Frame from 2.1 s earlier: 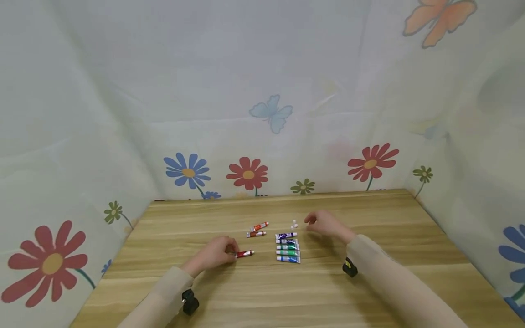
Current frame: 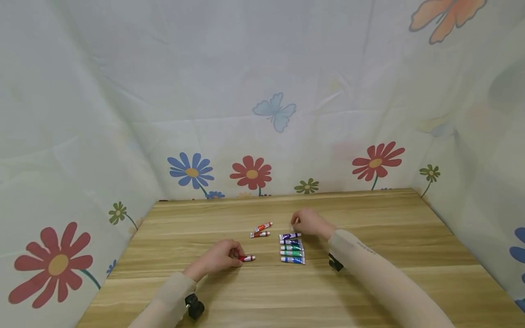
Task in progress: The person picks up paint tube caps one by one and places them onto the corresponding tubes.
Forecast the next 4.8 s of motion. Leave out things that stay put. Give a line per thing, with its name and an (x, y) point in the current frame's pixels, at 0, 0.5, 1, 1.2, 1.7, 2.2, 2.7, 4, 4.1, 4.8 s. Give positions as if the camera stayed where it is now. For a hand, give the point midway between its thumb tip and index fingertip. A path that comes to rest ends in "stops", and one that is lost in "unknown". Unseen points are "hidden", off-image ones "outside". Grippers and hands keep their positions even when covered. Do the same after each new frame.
red paint tube: (246, 259) (246, 259) (245, 258) (245, 258) (233, 224) (222, 190) (232, 178) (278, 183) stops
small white tube cap: (293, 227) (289, 228) (290, 224) (292, 221) (293, 207) (303, 173) (315, 163) (299, 180) (299, 180) (298, 185)
left hand: (239, 257) (239, 258) (239, 257) (238, 256) (230, 222) (215, 189) (225, 177) (269, 184) stops
right hand: (287, 225) (284, 226) (284, 224) (286, 221) (288, 205) (297, 174) (307, 164) (292, 181) (292, 181) (289, 187)

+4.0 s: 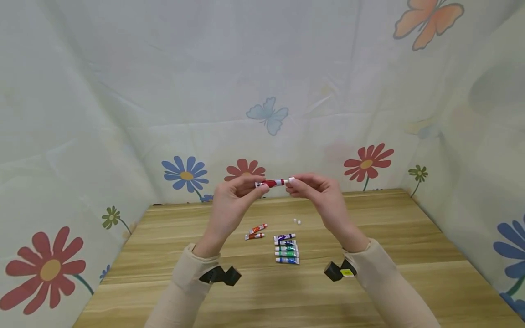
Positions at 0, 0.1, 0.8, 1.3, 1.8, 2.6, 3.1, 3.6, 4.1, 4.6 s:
red paint tube: (272, 183) (271, 183) (274, 186) (277, 188) (275, 186) (278, 194) (273, 192) (276, 195) (275, 194) (277, 198)
small white tube cap: (291, 179) (292, 180) (290, 184) (291, 187) (292, 184) (294, 193) (288, 191) (291, 193) (291, 193) (293, 197)
left hand: (262, 184) (263, 185) (265, 186) (269, 192) (268, 188) (272, 197) (265, 193) (271, 198) (270, 195) (272, 201)
right hand: (285, 181) (285, 181) (282, 186) (283, 188) (285, 187) (288, 194) (286, 194) (286, 193) (288, 198) (288, 200)

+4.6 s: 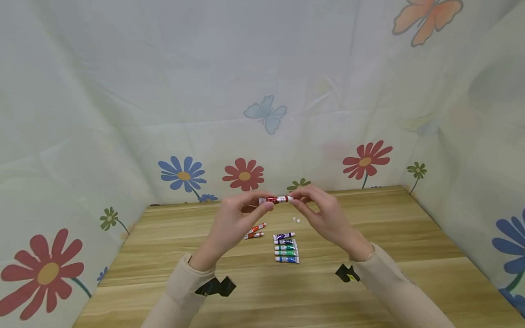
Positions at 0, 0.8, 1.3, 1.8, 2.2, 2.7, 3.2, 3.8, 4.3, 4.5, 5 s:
red paint tube: (274, 200) (275, 203) (275, 199) (275, 180) (273, 177) (276, 189) (277, 206) (280, 222) (280, 227) (280, 228) (281, 231)
small white tube cap: (290, 199) (294, 201) (291, 197) (290, 179) (287, 176) (287, 189) (287, 205) (290, 222) (290, 226) (290, 227) (291, 230)
left hand: (269, 203) (270, 205) (270, 203) (262, 182) (260, 177) (263, 186) (265, 202) (267, 218) (269, 223) (269, 224) (270, 227)
right hand: (285, 201) (287, 204) (284, 200) (285, 182) (280, 177) (280, 189) (281, 205) (283, 221) (284, 225) stops

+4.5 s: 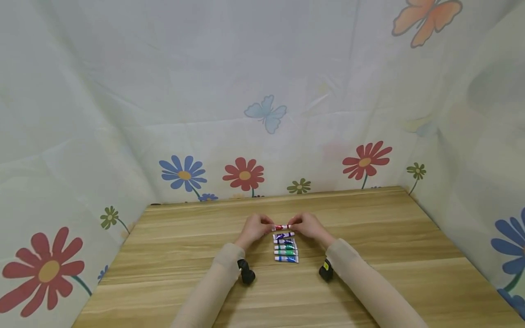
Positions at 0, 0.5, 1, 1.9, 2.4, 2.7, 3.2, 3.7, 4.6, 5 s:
brown paint tube: (255, 235) (255, 235) (255, 235) (256, 235) (256, 235) (255, 237) (253, 237) (252, 236) (246, 209) (242, 188)
small white tube cap: (298, 220) (298, 220) (298, 220) (298, 220) (298, 220) (298, 220) (297, 220) (296, 220) (307, 192) (312, 177)
left hand: (269, 223) (270, 227) (262, 224) (250, 232) (250, 234) (250, 236) (248, 238) (248, 238) (243, 211) (239, 192)
right hand: (284, 225) (285, 227) (290, 226) (307, 221) (304, 219) (299, 221) (294, 223) (295, 222) (304, 197) (307, 179)

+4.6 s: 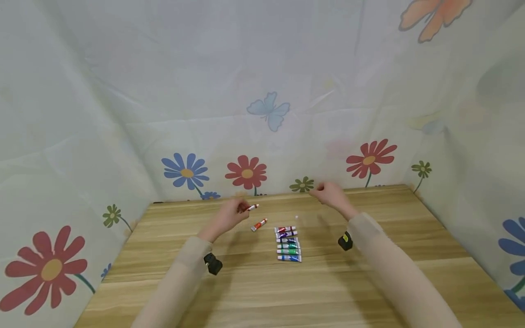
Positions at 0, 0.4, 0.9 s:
brown paint tube: (250, 209) (245, 188) (253, 183)
small white tube cap: (311, 191) (316, 175) (314, 174)
left hand: (246, 210) (242, 190) (248, 185)
right hand: (307, 195) (311, 178) (310, 177)

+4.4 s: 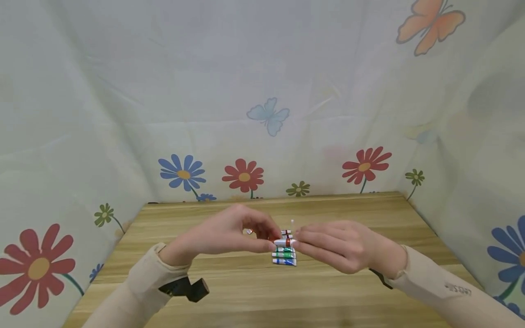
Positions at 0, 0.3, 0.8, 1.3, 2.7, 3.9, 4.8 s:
brown paint tube: (277, 242) (275, 234) (276, 227) (279, 224) (282, 217) (278, 217) (278, 216)
small white tube cap: (294, 242) (293, 233) (295, 226) (298, 221) (302, 217) (296, 217) (296, 218)
left hand: (272, 243) (273, 237) (276, 230) (281, 225) (278, 220) (274, 220) (272, 217)
right hand: (293, 244) (292, 236) (291, 226) (293, 223) (296, 218) (291, 219) (291, 220)

